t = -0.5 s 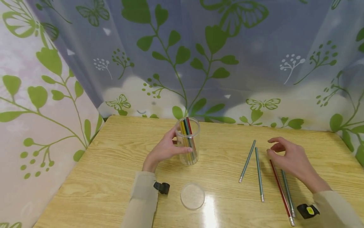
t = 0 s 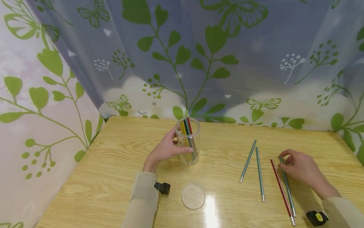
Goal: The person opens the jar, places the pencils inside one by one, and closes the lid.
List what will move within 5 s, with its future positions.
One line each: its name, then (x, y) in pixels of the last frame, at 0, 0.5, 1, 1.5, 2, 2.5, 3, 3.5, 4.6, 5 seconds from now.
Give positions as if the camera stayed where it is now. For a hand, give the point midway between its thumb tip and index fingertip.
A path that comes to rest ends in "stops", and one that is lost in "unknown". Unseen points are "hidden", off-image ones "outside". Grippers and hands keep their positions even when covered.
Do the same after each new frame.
teal pencil: (287, 186) (292, 186) (295, 173) (292, 157) (293, 146) (289, 135) (281, 128) (258, 118) (223, 112) (209, 119)
right hand: (274, 158) (279, 156) (291, 146) (301, 136) (309, 129) (311, 123) (305, 117) (281, 107) (241, 100) (224, 105)

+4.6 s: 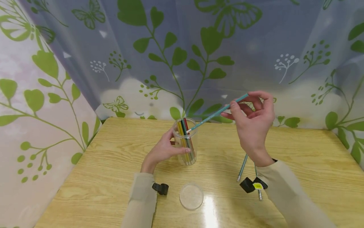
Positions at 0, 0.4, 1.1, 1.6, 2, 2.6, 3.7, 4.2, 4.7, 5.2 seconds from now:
teal pencil: (218, 113) (205, 119) (192, 131) (188, 139) hidden hidden hidden hidden hidden hidden
red pencil: (278, 190) (278, 190) (278, 190) (278, 190) (278, 190) (278, 190) (278, 190) (279, 190) (281, 188) (282, 178)
right hand: (236, 100) (220, 105) (199, 119) (195, 126) (194, 129) (211, 127) (262, 150) (264, 160) (265, 157) (272, 147)

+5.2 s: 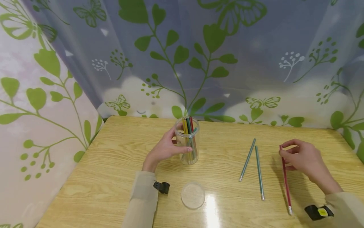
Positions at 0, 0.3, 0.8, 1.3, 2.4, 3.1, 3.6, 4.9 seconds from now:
red pencil: (286, 179) (285, 169) (285, 157) (278, 139) (259, 115) (236, 110) (218, 115) (193, 131)
right hand: (275, 147) (280, 139) (293, 130) (297, 120) (284, 102) (260, 95) (236, 97) (199, 117)

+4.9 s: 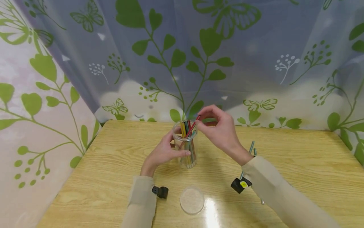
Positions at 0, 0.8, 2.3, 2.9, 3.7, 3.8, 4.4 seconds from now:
red pencil: (189, 132) (186, 142) hidden hidden hidden hidden hidden
teal striped pencil: (258, 176) (258, 176) (258, 176) (258, 176) (263, 177) (263, 177) (267, 173)
right hand: (197, 119) (189, 129) (238, 135) (251, 146) (252, 154) (253, 154) (258, 148)

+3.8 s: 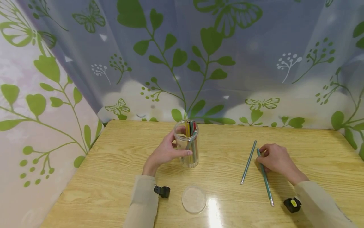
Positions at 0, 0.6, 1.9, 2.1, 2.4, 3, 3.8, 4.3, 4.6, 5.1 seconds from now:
teal striped pencil: (265, 177) (269, 173) (270, 139) (270, 134) (270, 127) (262, 117) (232, 108) (212, 113) (202, 119) (195, 129)
right hand: (255, 153) (260, 147) (280, 122) (284, 117) (287, 112) (282, 102) (254, 95) (230, 99) (216, 106) (204, 114)

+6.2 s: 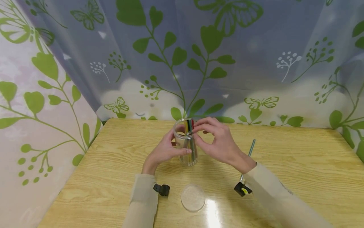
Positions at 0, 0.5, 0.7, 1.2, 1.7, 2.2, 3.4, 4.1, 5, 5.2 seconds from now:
teal pencil: (247, 161) (247, 161) (247, 161) (247, 161) (247, 161) (247, 161) (261, 161) (258, 144) (255, 121) (251, 118)
right hand: (194, 134) (201, 131) (209, 131) (232, 131) (246, 138) (248, 144) (250, 136) (261, 121) (269, 107) (266, 105)

